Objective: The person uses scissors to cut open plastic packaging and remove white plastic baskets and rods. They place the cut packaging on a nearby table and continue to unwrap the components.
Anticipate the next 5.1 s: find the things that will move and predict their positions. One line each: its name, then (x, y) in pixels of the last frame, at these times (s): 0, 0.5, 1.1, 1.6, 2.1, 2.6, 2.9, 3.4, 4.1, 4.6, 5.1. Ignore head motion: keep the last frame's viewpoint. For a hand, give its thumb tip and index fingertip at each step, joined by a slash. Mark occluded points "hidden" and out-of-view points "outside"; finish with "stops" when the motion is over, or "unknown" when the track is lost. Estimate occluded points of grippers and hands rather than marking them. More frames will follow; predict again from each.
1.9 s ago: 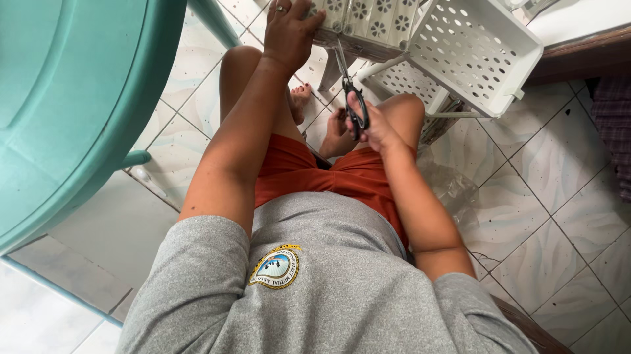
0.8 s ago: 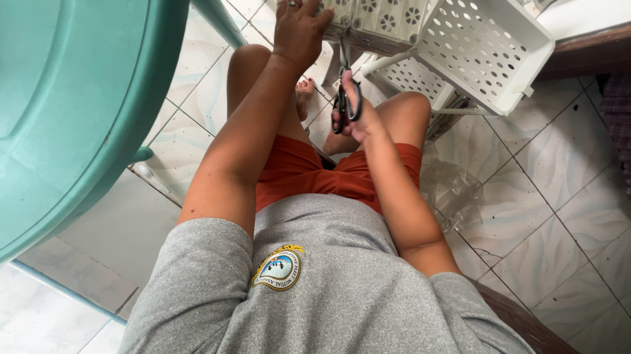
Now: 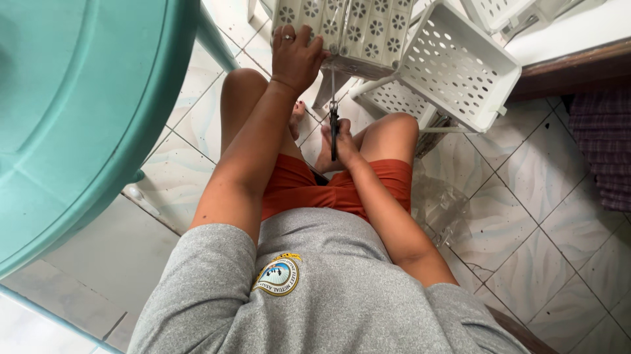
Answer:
black-handled scissors: (333, 116) (333, 102) (332, 86) (345, 52) (362, 59) (364, 58) (354, 66) (344, 56) outside (402, 85) (357, 69)
stack of flower-pattern plastic trays: (345, 31) (342, 29) (341, 26) (343, 16) outside (341, 8) (336, 13) (337, 4) (350, 6) (352, 20) (340, 9)
clear plastic wrapping: (345, 31) (342, 29) (341, 26) (339, 14) outside (338, 3) (332, 5) outside outside (345, 12) (334, 4)
left hand: (326, 53)/(318, 42) (324, 51)/(314, 40) (324, 52)/(316, 42) (325, 58)/(318, 49) (348, 44)/(332, 11) (331, 34)/(334, 31) (326, 38)/(320, 36) (330, 39)/(324, 43) (327, 50)/(320, 52) (330, 56)/(340, 45) (316, 77)/(326, 68)
right hand: (322, 126)/(335, 124) (329, 106)/(332, 111) (321, 90)/(324, 103) (339, 47)/(337, 69) (371, 55)/(354, 78) (369, 54)/(361, 80) (361, 46)/(347, 80) (350, 36)/(337, 69) outside/(378, 8) (388, 97)/(402, 97) (342, 82)/(362, 71)

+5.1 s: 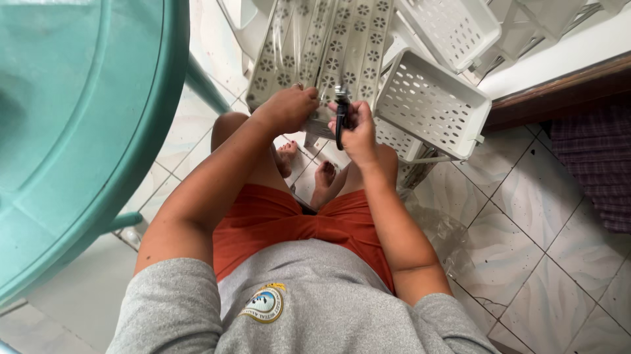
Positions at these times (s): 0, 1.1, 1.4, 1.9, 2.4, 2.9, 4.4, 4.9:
black-handled scissors: (341, 108) (409, 41) (392, 78) (387, 81) (337, 84) (355, 81) (365, 62) (364, 49)
stack of flower-pattern plastic trays: (321, 59) (329, 41) (324, 62) (318, 77) (340, 78) (340, 78) outside outside
clear plastic wrapping: (315, 55) (329, 41) (317, 62) (296, 70) (311, 75) (316, 77) outside outside
left hand: (306, 117)/(314, 109) (352, 105)/(355, 98) (335, 133)/(333, 118) (288, 145)/(292, 141) (313, 152)/(309, 149) (320, 78)/(301, 64) (313, 29)/(314, 20) (322, 26)/(333, 4)
right hand: (329, 120)/(346, 110) (398, 64)/(427, 55) (376, 93)/(408, 91) (374, 89)/(406, 87) (333, 105)/(360, 91) (343, 102)/(366, 97) (360, 78)/(360, 78) (358, 67)/(356, 55)

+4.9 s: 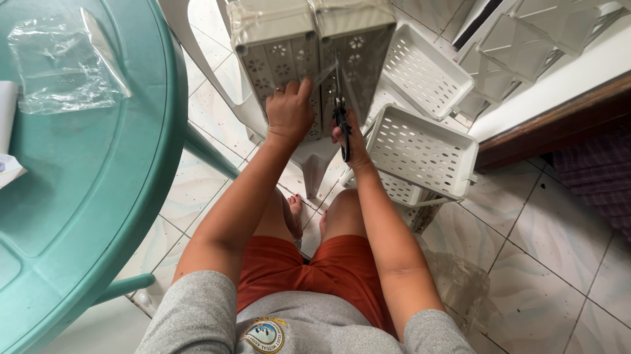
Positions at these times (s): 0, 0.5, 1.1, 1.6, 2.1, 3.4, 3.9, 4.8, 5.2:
black-handled scissors: (340, 113) (330, 115) (333, 115) (349, 103) (342, 150) (369, 109) (408, 87) (316, 37) (310, 44)
stack of flower-pattern plastic trays: (314, 61) (319, 67) (323, 73) (334, 81) (336, 90) (341, 93) (335, 92) (322, 93) (309, 91)
clear plastic wrapping: (317, 55) (319, 57) (324, 61) (333, 72) (339, 78) (337, 85) (335, 89) (331, 78) (303, 80)
left hand: (301, 99)/(307, 82) (288, 101)/(295, 93) (319, 83)/(322, 73) (314, 96)/(315, 79) (323, 72)/(323, 65) (350, 106)/(347, 98) (318, 85)/(317, 77) (281, 38)/(272, 33) (225, 31)/(230, 38)
right hand: (336, 129)/(335, 118) (315, 135)/(332, 114) (328, 133)/(327, 113) (346, 127)/(345, 121) (351, 157)/(331, 168) (378, 100)/(357, 132) (385, 111)/(412, 112) (315, 64)/(342, 41) (306, 74)/(329, 48)

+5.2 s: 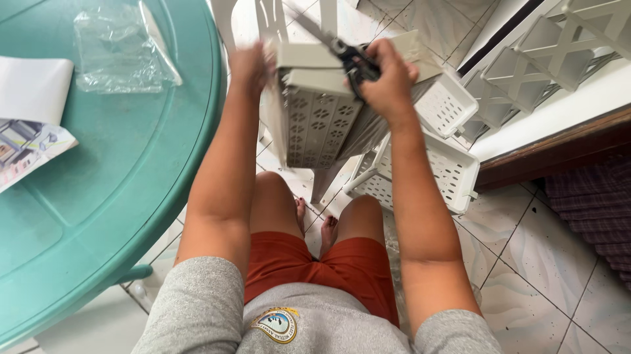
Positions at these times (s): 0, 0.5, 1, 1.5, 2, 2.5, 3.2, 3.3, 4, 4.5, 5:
black-handled scissors: (345, 54) (340, 53) (408, 36) (443, 47) (443, 44) (443, 36) (358, 133) (361, 125) (363, 122) (373, 108) (366, 127)
stack of flower-pattern plastic trays: (340, 96) (344, 99) (337, 96) (349, 101) (342, 96) (340, 90) (338, 87) (338, 88) (336, 88) (334, 86) (325, 80)
clear plastic wrapping: (330, 88) (331, 96) (333, 93) (372, 97) (375, 91) (377, 82) (383, 74) (384, 74) (384, 73) (372, 67) (357, 61)
left hand: (259, 40)/(263, 47) (259, 76)/(259, 62) (365, 72)/(357, 41) (368, 103)/(359, 40) (361, 98)/(362, 23) (361, 88)/(364, 27) (361, 76)/(362, 34) (362, 77)/(361, 35) (365, 78)/(361, 37) (367, 74)/(359, 37) (344, 54)/(337, 18)
right hand: (338, 81)/(362, 59) (339, 82)/(365, 59) (393, 54)/(429, 43) (423, 58)/(449, 53) (427, 63)/(449, 53) (423, 54)/(447, 48) (370, 136)/(338, 143) (371, 130)/(339, 138) (369, 127)/(346, 133) (387, 103)/(360, 117) (362, 121)/(356, 135)

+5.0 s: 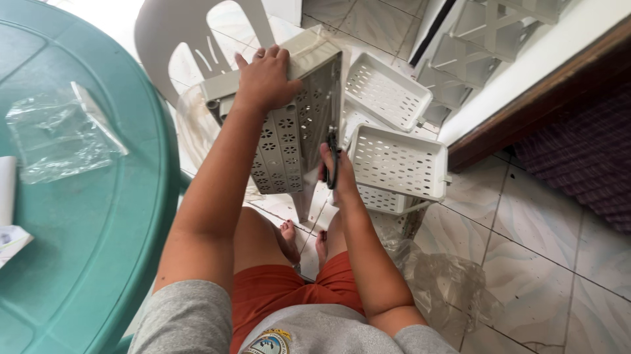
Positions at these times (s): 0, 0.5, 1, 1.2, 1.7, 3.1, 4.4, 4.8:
black-handled scissors: (332, 148) (343, 68) (397, 64) (379, 64) (325, 36) (383, 147) (387, 148) (401, 208)
stack of flower-pattern plastic trays: (284, 110) (285, 109) (286, 100) (284, 105) (282, 110) (304, 114) (302, 200) (290, 222)
clear plastic wrapping: (311, 87) (318, 94) (342, 92) (335, 91) (327, 92) (342, 157) (300, 155) (301, 178)
left hand: (296, 83)/(283, 50) (311, 80)/(324, 52) (314, 67)/(317, 49) (313, 52)/(308, 54) (313, 38)/(304, 46) (329, 95)/(323, 62) (332, 239)/(315, 185) (325, 278)/(307, 247)
right hand: (326, 144)/(325, 156) (333, 84)/(350, 84) (378, 79)/(393, 81) (365, 82)/(383, 83) (315, 54)/(342, 41) (383, 147)/(393, 146) (370, 176)/(383, 156) (375, 243)/(388, 210)

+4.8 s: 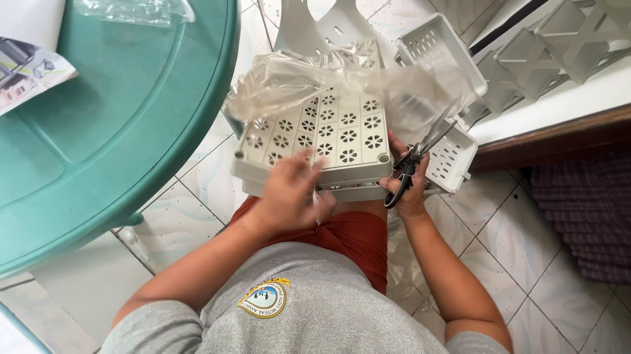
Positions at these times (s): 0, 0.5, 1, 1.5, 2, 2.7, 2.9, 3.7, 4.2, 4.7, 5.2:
black-handled scissors: (414, 159) (413, 157) (422, 154) (403, 127) (366, 117) (286, 96) (201, 70) (103, 106) stops
stack of flower-pattern plastic trays: (314, 128) (310, 131) (318, 117) (338, 69) (331, 82) (320, 75) (320, 75) (333, 76) (353, 59) (345, 61) (330, 58)
clear plastic wrapping: (340, 84) (328, 97) (334, 71) (353, 22) (337, 36) (307, 34) (307, 34) (363, 27) (403, 1) outside outside
left hand: (328, 195)/(321, 159) (255, 155)/(236, 153) (260, 139)/(247, 109) (293, 80)/(287, 53) (326, 87)/(305, 59) (295, 97)/(285, 97) (216, 82)/(207, 79) (329, 130)/(322, 82) (313, 113)/(317, 80) (359, 141)/(358, 107) (353, 138)/(346, 106)
right hand: (382, 181)/(406, 153) (386, 177)/(389, 144) (396, 167)/(398, 140) (388, 127)/(403, 123) (356, 129)/(367, 123) (290, 149)/(295, 115) (299, 128)/(297, 113) (438, 36)/(425, 36) outside outside outside

